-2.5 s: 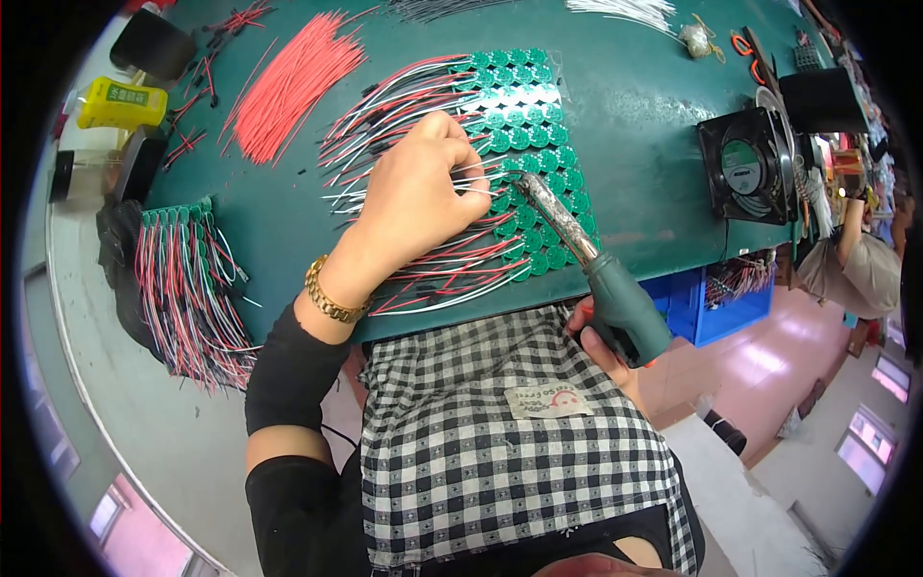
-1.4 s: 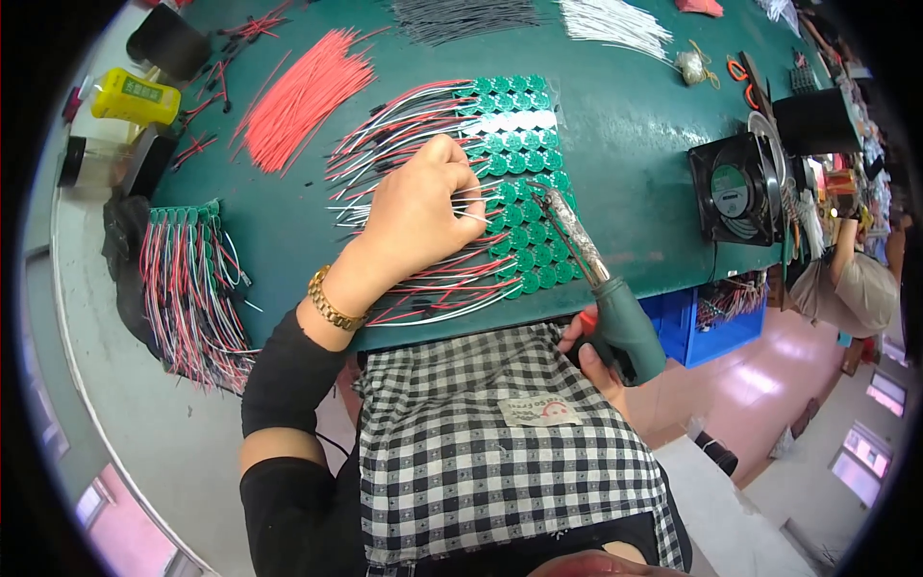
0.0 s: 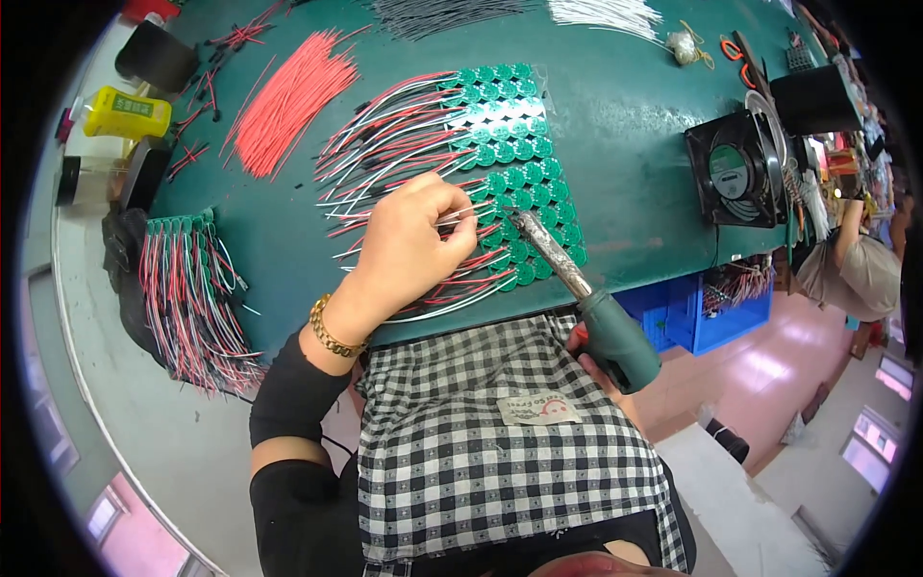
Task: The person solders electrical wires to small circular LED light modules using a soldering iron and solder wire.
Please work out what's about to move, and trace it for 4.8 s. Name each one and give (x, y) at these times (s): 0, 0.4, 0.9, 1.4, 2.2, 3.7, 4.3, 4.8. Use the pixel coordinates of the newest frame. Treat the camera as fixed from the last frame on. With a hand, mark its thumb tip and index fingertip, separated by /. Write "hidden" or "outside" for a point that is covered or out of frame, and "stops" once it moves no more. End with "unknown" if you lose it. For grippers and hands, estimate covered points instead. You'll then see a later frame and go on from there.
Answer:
green soldering gun: (609, 329) (605, 324) (623, 325) (633, 314) (624, 336) (632, 332) (627, 327) (624, 327)
small bunch of white wires: (456, 216) (456, 216) (457, 211) (472, 196) (468, 238) (466, 239) (462, 243) (454, 204)
left hand: (468, 220)/(464, 214) (469, 220)/(462, 213) (468, 215)/(462, 210) (472, 214)/(468, 204) (480, 234)/(477, 233) (480, 231)/(474, 232) (472, 236)/(468, 237) (455, 216)/(457, 201)
right hand: (575, 353)/(574, 342) (573, 352)/(572, 336) (586, 350)/(584, 332) (591, 348)/(599, 301) (588, 365)/(587, 342) (593, 364)/(592, 334) (593, 360)/(592, 333) (590, 357)/(594, 327)

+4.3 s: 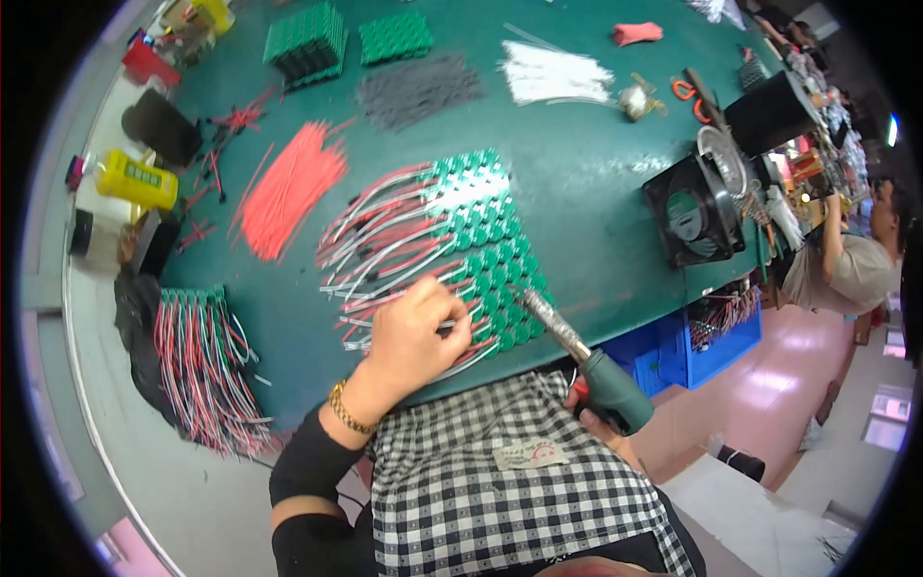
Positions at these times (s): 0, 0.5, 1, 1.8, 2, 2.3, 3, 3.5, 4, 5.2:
green soldering gun: (607, 381) (606, 382) (620, 395) (626, 422) (633, 416) (623, 426) (635, 417) (646, 376) (655, 265) (653, 231)
small bunch of white wires: (450, 325) (441, 292) (476, 326) (478, 358) (481, 345) (496, 355) hidden hidden hidden hidden
bunch of red-black connector wires: (219, 147) (219, 147) (219, 147) (219, 147) (219, 147) (219, 147) (219, 147) (219, 147) (219, 147) (280, 128)
left hand: (459, 318)/(455, 319) (442, 303)/(443, 290) (477, 343)/(491, 334) (484, 351)/(483, 349) (488, 336)/(491, 333) (500, 345)/(502, 344) (497, 343)/(497, 344) (495, 343)/(498, 344) (489, 241)/(476, 184) (279, 134)/(276, 123)
right hand: (579, 415)/(576, 391) (577, 412)/(578, 385) (590, 427)/(586, 398) (593, 441)/(596, 425) (593, 446)/(589, 421) (589, 434)/(586, 421) (604, 445)/(597, 407) (610, 411)/(606, 374) (640, 317)/(618, 275) (630, 283)/(617, 242)

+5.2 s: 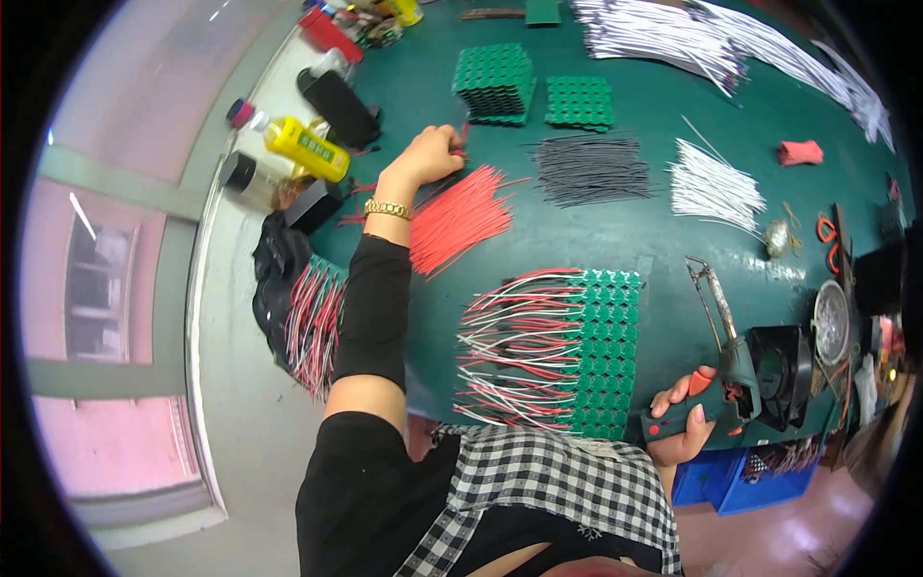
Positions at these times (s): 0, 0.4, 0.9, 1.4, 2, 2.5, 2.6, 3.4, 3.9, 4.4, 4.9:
green soldering gun: (737, 371) (724, 365) (719, 362) (712, 361) (705, 360) (713, 359) (709, 359) (717, 366) (713, 367) (714, 375) (706, 374)
bunch of red-black connector wires: (456, 150) (426, 166) (426, 166) (426, 166) (426, 166) (426, 166) (445, 161) stops
red-black wire with plug: hidden hidden hidden (319, 234) (319, 234) (319, 234) (319, 234) hidden hidden (378, 195) hidden
left hand: (454, 156)/(452, 142) (387, 177)/(368, 172) (373, 149)/(365, 148) (374, 157)/(366, 155) (375, 182)/(357, 196) (398, 173)/(365, 186) (419, 153)/(388, 162) (446, 118)/(446, 112) (422, 143)/(416, 144) (368, 199)/(367, 195) (550, 73)/(550, 68)
right hand: (698, 408)/(706, 367) (689, 408)/(694, 365) (686, 406)/(691, 363) (678, 407)/(680, 366) (672, 408)/(674, 366) (683, 405)/(686, 364) (678, 406)/(680, 365) (681, 408)/(686, 369) (678, 412)/(684, 373) (674, 413)/(681, 373) (665, 418)/(675, 376)

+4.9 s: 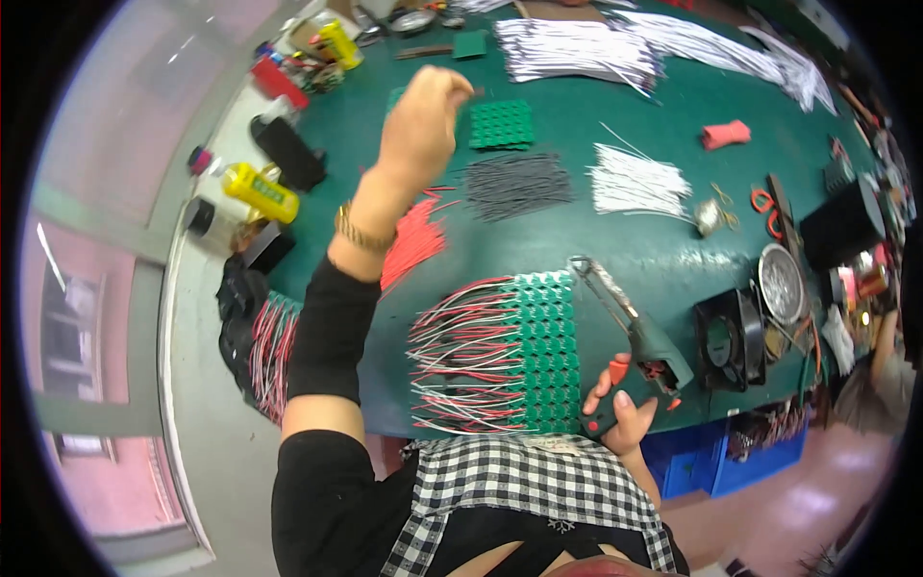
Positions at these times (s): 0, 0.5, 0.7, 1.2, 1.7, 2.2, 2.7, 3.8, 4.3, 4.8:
green soldering gun: (652, 346) (649, 340) (652, 339) (633, 296) (631, 303) (643, 319) (622, 360) (641, 352) (625, 359) (622, 361)
red-black wire with plug: (470, 95) (531, 219) (516, 246) (548, 328) (566, 350) (504, 257) (499, 268) (497, 271) (501, 274) (503, 276)
left hand: (461, 95)/(461, 91) (518, 232)/(510, 233) (517, 263)/(515, 263) (559, 337)/(549, 333) (553, 358)/(563, 344) (511, 272)/(507, 270) (513, 279)/(508, 277) stops
right hand: (618, 394)/(622, 354) (617, 387)/(617, 346) (616, 388)/(619, 347) (574, 343)/(596, 306) (575, 348)/(594, 311) (590, 365)/(607, 328) (587, 399)/(589, 371) (605, 388)/(612, 359) (593, 396)/(598, 366) (587, 400)/(588, 380)

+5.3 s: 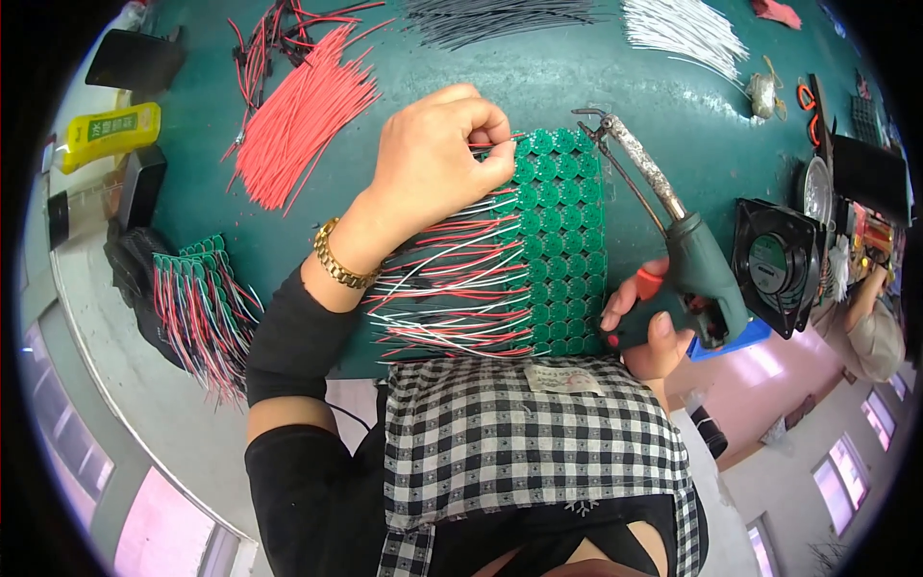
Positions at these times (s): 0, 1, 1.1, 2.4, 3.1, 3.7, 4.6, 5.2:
green soldering gun: (698, 265) (708, 242) (707, 240) (667, 283) (654, 294) (682, 299) (660, 296) (702, 293)
red-black wire with plug: (480, 146) (458, 149) stops
red-black wire with plug: hidden outside outside (501, 155) (507, 165) (506, 167) (511, 168) (496, 171)
right hand: (661, 318)/(651, 259) (678, 288)/(664, 241) (677, 288)/(663, 240) (623, 336)/(620, 276) (613, 340)/(612, 305) (636, 345)/(637, 286) (619, 343)/(620, 299) (655, 337)/(657, 281)

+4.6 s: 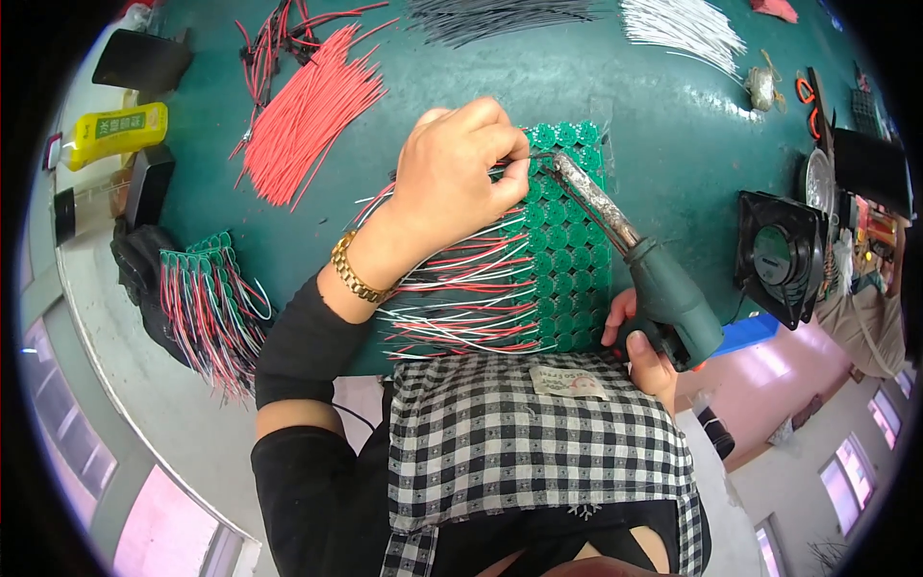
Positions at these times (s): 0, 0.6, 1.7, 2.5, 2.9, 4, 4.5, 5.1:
green soldering gun: (665, 288) (706, 286) (680, 291) (647, 311) (645, 309) (663, 315) (658, 310) (677, 318)
red-black wire with plug: (512, 160) (497, 163) (467, 155) hidden hidden hidden hidden hidden
red-black wire with plug: hidden hidden (416, 44) (496, 191) (498, 191) (507, 191) stops
left hand: (515, 160)/(514, 159) (508, 160)/(504, 162) (399, 53)/(384, 53) (505, 186)/(492, 185) (506, 187)/(497, 187) (517, 184)/(502, 188) stops
right hand: (624, 337)/(624, 293) (660, 330)/(661, 274) (637, 342)/(639, 282) (609, 359)/(618, 305) (608, 352)/(607, 343) (618, 353)/(616, 322) (615, 352)/(612, 322) (632, 365)/(630, 299)

